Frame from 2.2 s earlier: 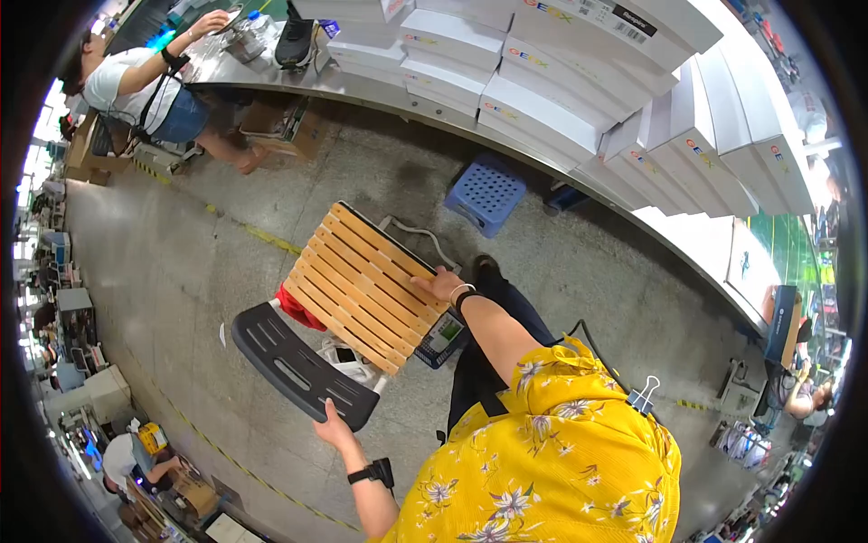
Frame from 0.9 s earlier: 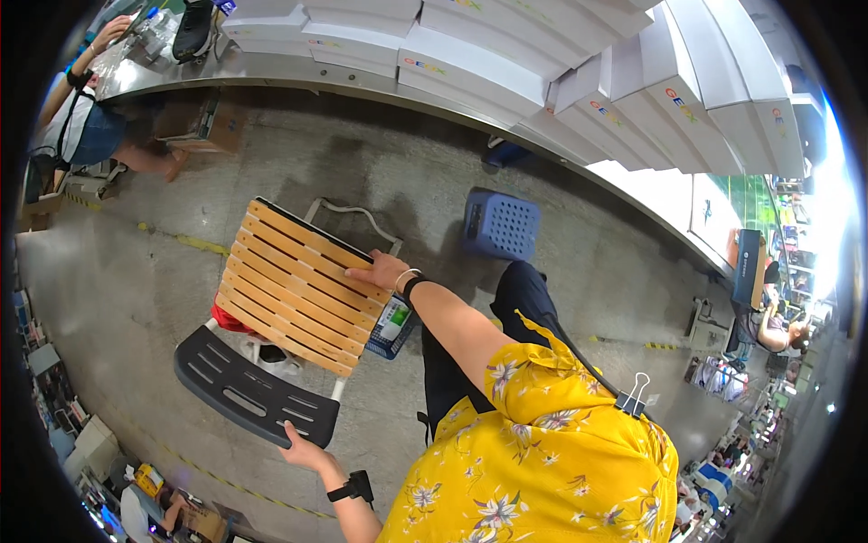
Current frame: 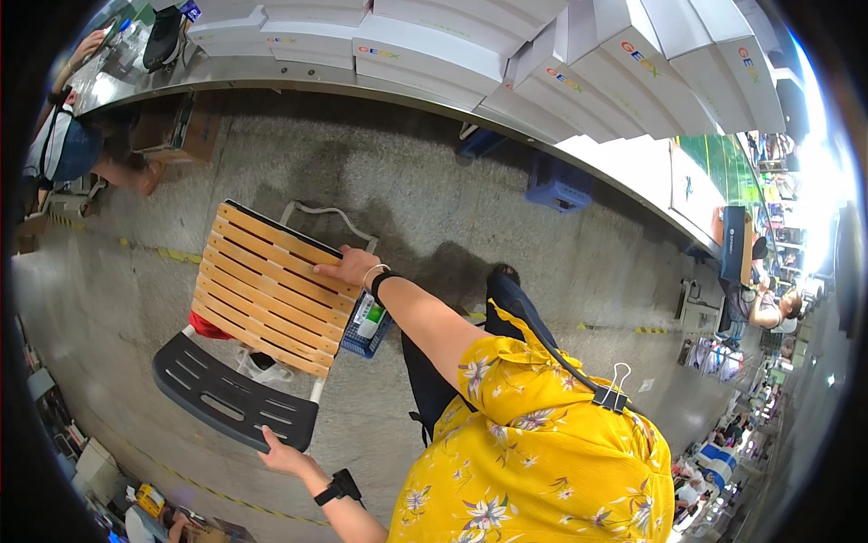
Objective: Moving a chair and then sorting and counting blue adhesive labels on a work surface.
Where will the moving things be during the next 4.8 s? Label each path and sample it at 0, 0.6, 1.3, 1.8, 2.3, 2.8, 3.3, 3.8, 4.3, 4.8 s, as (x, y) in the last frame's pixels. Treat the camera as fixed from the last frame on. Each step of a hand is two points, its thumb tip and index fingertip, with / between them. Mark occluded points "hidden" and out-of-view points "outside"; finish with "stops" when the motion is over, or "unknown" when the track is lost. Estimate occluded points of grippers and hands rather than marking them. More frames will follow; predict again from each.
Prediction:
wooden slatted chair with black backrest: (269, 301) (265, 305) (269, 300) (266, 301) (271, 301) (277, 305) (288, 303) (307, 313) (340, 279) hidden
left hand: (262, 428)/(259, 425) (247, 420)/(244, 417) (261, 417)/(260, 411) (261, 420)/(262, 408) (245, 411)/(249, 401) (271, 424)/(273, 413) (274, 415)/(274, 404) (296, 410)/(305, 411) (310, 286)/(306, 288) (339, 193)/(329, 193)
right hand: (313, 270)/(343, 250) (319, 280)/(348, 256) (324, 279)/(360, 253) (335, 276)/(370, 245) (340, 273)/(368, 247) (339, 270)/(371, 239) (344, 266)/(376, 237) (367, 285)/(386, 257) (548, 273)/(546, 270) (595, 304)/(594, 304)

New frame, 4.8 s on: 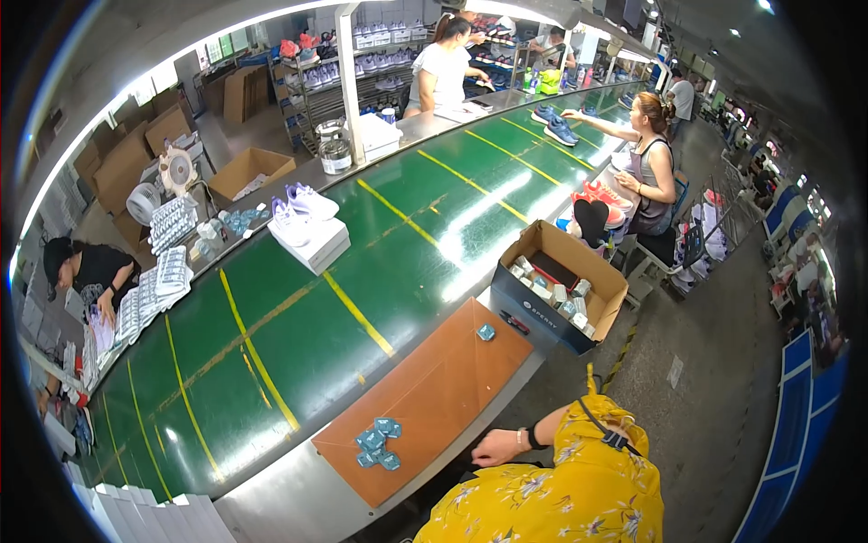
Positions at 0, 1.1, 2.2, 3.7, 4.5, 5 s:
left hand: (346, 537)/(347, 539) (361, 480)/(355, 477) (362, 498)/(361, 475) (339, 536)/(306, 518) unknown
right hand: (475, 465)/(482, 460) (514, 495)/(508, 505) (472, 505)/(477, 503) (402, 437)/(403, 437) (396, 442)/(398, 440) (394, 449)/(396, 446)

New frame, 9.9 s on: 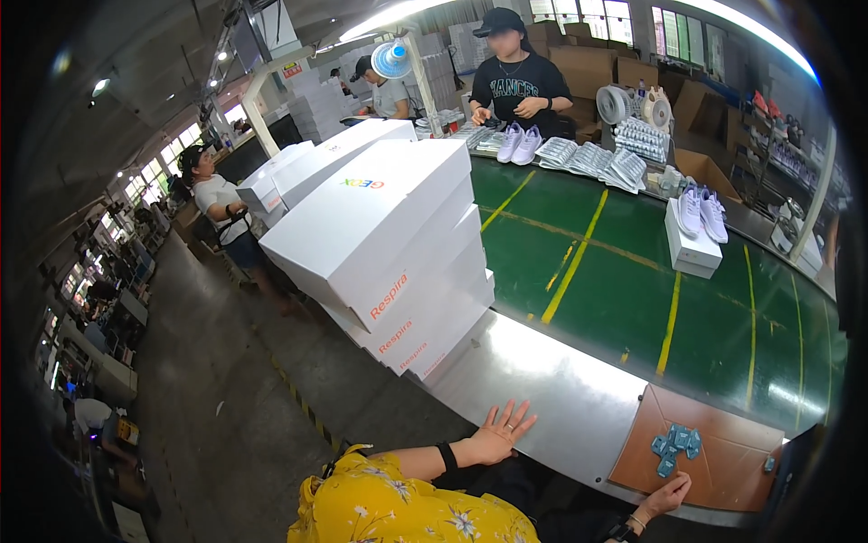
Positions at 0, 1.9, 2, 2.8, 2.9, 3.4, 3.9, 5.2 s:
small blue label: (666, 466) (666, 466) (666, 466) (671, 470) (673, 470) (690, 478) (690, 470) (683, 460)

